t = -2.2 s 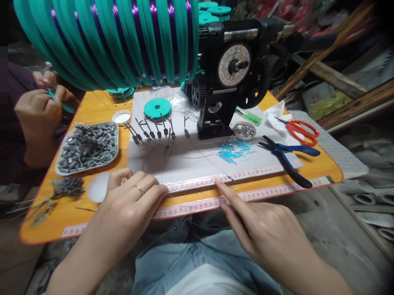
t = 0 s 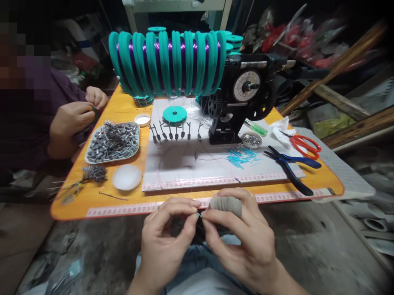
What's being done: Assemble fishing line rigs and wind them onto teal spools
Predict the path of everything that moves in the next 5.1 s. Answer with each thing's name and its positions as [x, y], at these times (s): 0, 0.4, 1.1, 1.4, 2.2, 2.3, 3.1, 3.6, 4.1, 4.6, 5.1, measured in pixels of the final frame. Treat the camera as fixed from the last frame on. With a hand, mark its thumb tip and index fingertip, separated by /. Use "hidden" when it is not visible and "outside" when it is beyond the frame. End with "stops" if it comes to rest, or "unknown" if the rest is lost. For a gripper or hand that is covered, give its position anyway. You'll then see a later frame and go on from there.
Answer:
purple fishing line: [199, 205] [198, 205] [191, 205] [188, 212] [194, 209] [195, 208] [202, 183] [189, 185] [203, 182] [216, 182] [211, 191]
small metal swivel with blue sleeve: [199, 213] [198, 213] [192, 215] [191, 220] [194, 214] [196, 214] hidden hidden hidden [180, 188] [189, 203]
gray sinker with stem: [196, 155] [189, 150] [190, 155] [192, 155] [193, 155] [195, 155] hidden hidden hidden [193, 142] [193, 150]
left hand: [193, 215]/[197, 216] [191, 218]/[183, 210] [188, 222]/[187, 216] [188, 221]/[181, 214] [196, 216]/[195, 218] [195, 216]/[193, 219] [181, 189]/[186, 187] [180, 185]/[183, 188] [182, 185]/[185, 187] [176, 187]/[177, 191] [190, 206]/[189, 211]
right hand: [211, 215]/[206, 218] [210, 215]/[204, 216] [203, 212]/[196, 214] [200, 217]/[184, 210] [207, 213]/[196, 216] [208, 213]/[195, 210] [226, 189]/[220, 177] [201, 203]/[194, 182] [230, 199]/[223, 179] [266, 194]/[263, 180] [238, 184]/[238, 191]

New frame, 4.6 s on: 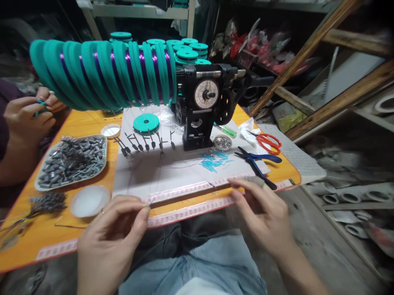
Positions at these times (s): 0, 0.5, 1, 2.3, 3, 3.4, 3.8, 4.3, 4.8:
purple fishing line: [188, 193] [182, 205] [183, 229] [167, 242] [176, 221] [177, 235] [186, 261] [184, 224] [199, 220]
small metal swivel with blue sleeve: [150, 206] [158, 224] [173, 251] hidden [168, 258] [176, 265] [180, 258] [184, 252] hidden
gray sinker with stem: [162, 154] [161, 163] [170, 170] [162, 179] [155, 177] [171, 178] [189, 181] [168, 174] [173, 175]
left hand: [145, 206]/[146, 211] [159, 227]/[159, 232] [174, 253]/[174, 244] [154, 254]/[159, 264] [168, 260]/[168, 272] [173, 265]/[173, 274] [172, 271]/[180, 269] [183, 253]/[183, 264] [205, 245]/[207, 245]
right hand: [236, 197]/[232, 185] [208, 193]/[209, 200] outside unknown

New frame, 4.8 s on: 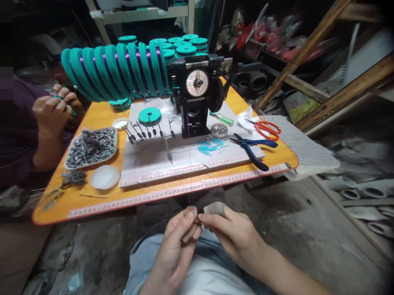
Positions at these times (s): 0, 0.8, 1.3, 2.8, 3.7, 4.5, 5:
purple fishing line: [191, 193] [182, 174] [182, 158] [185, 183] [187, 181] [188, 182] [189, 160]
gray sinker with stem: [169, 156] [163, 156] [167, 157] [164, 158] [169, 157] [170, 157] [180, 156]
left hand: [195, 210]/[199, 213] [166, 227]/[175, 231] [168, 222]/[174, 222] [176, 227]/[173, 235] [177, 226]/[174, 235] [177, 226]/[174, 237] [180, 229]/[188, 229]
right hand: [211, 222]/[197, 219] [185, 228]/[177, 235] [172, 196]/[163, 198] unknown

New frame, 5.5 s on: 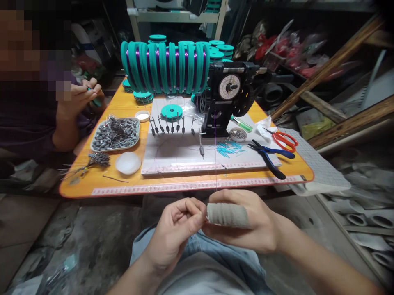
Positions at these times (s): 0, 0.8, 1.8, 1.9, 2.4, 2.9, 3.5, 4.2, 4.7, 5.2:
purple fishing line: [216, 176] [215, 177] [201, 188] [202, 189] [208, 179] [212, 159] [206, 172] [200, 188] [194, 184] [194, 185]
small metal swivel with blue sleeve: hidden hidden [197, 213] [199, 213] [199, 214] [195, 210] [190, 205] [197, 197] [190, 189] [191, 188]
gray sinker with stem: [202, 151] [197, 152] [191, 150] [200, 150] [201, 150] [201, 152] [196, 150] [203, 146] [200, 145] [197, 147]
left hand: [205, 213]/[199, 223] [202, 213]/[198, 223] [195, 214]/[195, 219] [196, 214]/[195, 220] [196, 218]/[202, 224] [193, 222]/[202, 218] [186, 206]/[187, 212] [190, 190]/[195, 194] [192, 191]/[198, 187] [190, 190]/[195, 188]
right hand: [207, 227]/[209, 222] [206, 223]/[210, 221] [197, 218]/[194, 216] [198, 218]/[197, 220] [212, 224]/[206, 227] unknown

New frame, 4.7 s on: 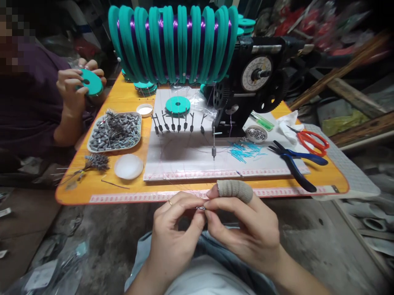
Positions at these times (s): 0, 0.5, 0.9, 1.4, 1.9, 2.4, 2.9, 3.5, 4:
purple fishing line: [206, 202] [205, 201] [204, 198] [190, 210] [192, 219] [223, 191] [191, 199] [155, 231] [201, 205]
small metal swivel with blue sleeve: [201, 208] [201, 206] [202, 204] [200, 203] [202, 222] [203, 237] [153, 255] [175, 227] [200, 211]
gray sinker with stem: [214, 152] [210, 153] [212, 152] [211, 154] [209, 157] [210, 158] [191, 170] [194, 161] [203, 158]
left hand: [202, 209]/[211, 205] [200, 206]/[207, 206] [203, 208]/[203, 200] [186, 225]/[196, 217] [193, 233]/[207, 225] [199, 231]/[199, 238] [150, 242]/[143, 245] [131, 221]/[132, 223] [192, 217]/[198, 211]
right hand: [211, 210]/[208, 208] [212, 209]/[207, 206] [208, 210]/[202, 203] [211, 209]/[207, 204] [214, 220]/[207, 221] [216, 233]/[209, 241] [172, 260]/[157, 266] [184, 226]/[176, 228] [203, 213]/[203, 209]

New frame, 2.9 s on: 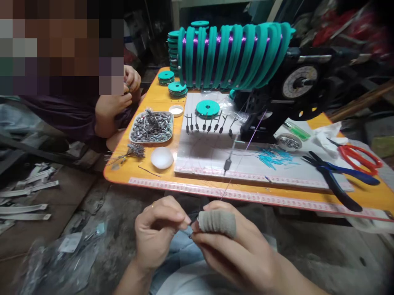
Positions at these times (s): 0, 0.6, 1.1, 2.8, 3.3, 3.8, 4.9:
blue and black pliers: [332, 175] [332, 175] [332, 175] [337, 169] [275, 243] [244, 235] [235, 238]
purple fishing line: [225, 190] [187, 214] [232, 199] [204, 212] [225, 212] [223, 208] [220, 206]
small metal swivel with blue sleeve: [191, 230] [208, 213] [230, 204] [201, 218] [216, 219] [219, 218] [216, 225]
gray sinker with stem: [227, 165] [227, 158] [236, 156] [222, 154] [227, 155] stops
left hand: [186, 221]/[184, 220] [162, 204]/[167, 203] [222, 209]/[230, 203] [198, 230]/[210, 233] [213, 216]/[213, 220] [214, 221]/[218, 223] [194, 224]/[204, 251]
right hand: [207, 238]/[196, 238] [215, 214]/[211, 213] [233, 207]/[234, 202] [322, 169]/[332, 156] [267, 241]/[260, 220] [231, 241]/[231, 240] [219, 244]/[221, 244]

